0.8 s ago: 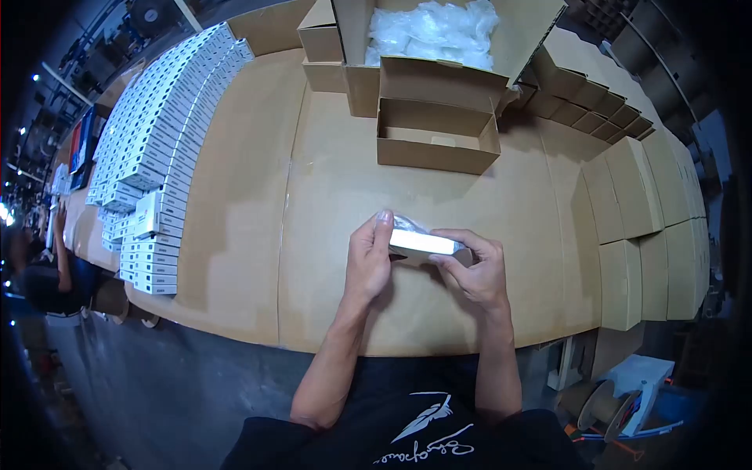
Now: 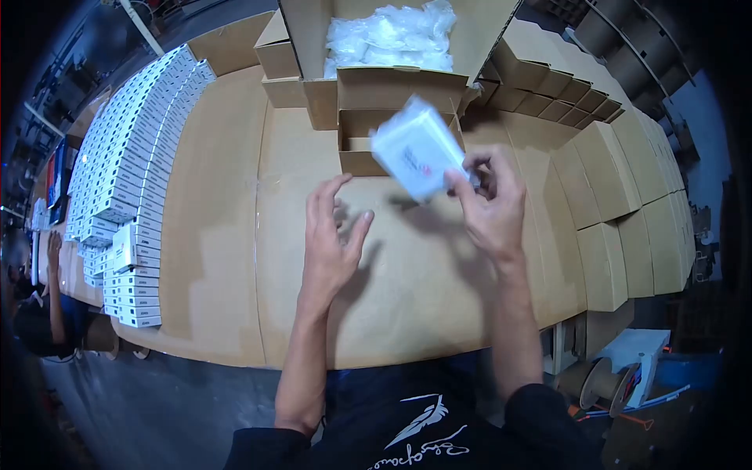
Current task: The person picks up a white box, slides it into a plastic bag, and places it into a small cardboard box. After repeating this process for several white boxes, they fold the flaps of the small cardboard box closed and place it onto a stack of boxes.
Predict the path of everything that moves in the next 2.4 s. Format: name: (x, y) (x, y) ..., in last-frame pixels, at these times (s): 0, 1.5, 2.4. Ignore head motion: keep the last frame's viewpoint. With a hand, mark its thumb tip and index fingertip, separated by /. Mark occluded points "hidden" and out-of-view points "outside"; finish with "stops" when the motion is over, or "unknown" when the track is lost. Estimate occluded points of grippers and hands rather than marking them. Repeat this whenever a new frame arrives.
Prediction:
white box in a clear plastic bag: (418, 150) (438, 130) (240, 167)
left hand: (369, 218)/(348, 179) (361, 218)/(330, 162) (136, 255)/(114, 267)
right hand: (448, 175)/(462, 169) (453, 157)/(474, 131) (138, 258)/(127, 224)

